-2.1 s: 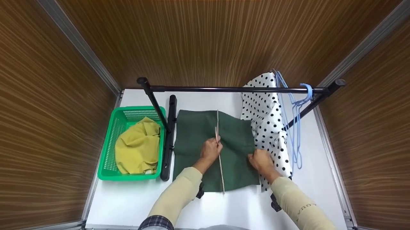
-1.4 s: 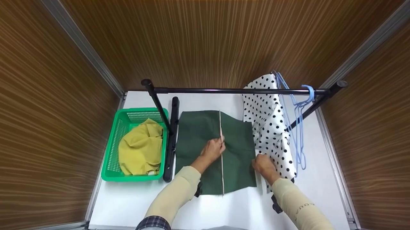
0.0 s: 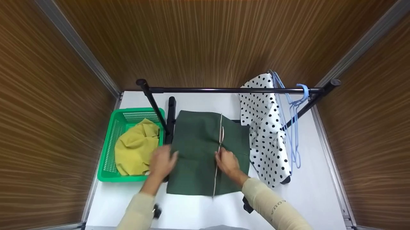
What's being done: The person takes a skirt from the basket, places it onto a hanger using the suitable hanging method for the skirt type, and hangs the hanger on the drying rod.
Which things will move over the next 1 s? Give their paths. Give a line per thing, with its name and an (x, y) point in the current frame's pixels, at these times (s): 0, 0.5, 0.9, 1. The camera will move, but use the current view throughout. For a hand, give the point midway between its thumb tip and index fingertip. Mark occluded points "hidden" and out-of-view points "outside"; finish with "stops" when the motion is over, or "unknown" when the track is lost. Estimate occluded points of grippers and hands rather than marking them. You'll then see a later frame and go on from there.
pink hanger: (219, 150) (219, 147) (222, 142) hidden
left hand: (178, 151) (162, 169) (162, 169) unknown
right hand: (221, 153) (222, 147) (225, 140) unknown

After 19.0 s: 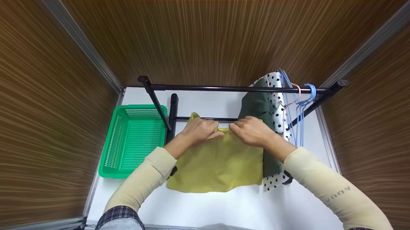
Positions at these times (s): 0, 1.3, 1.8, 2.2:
mustard yellow skirt: (218, 161) (219, 156) (216, 155) (216, 153)
left hand: (222, 131) (214, 128) (204, 123) (193, 123)
right hand: (236, 129) (229, 129) (238, 130) (253, 129)

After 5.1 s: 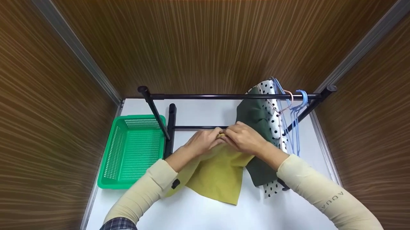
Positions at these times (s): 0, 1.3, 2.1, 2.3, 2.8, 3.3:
mustard yellow skirt: (215, 170) (213, 168) (212, 164) (215, 163) (214, 162) (214, 160)
left hand: (226, 137) (219, 132) (209, 136) (205, 138) (197, 138) (192, 139)
right hand: (227, 135) (233, 129) (236, 125) (234, 124) (236, 126) (241, 123)

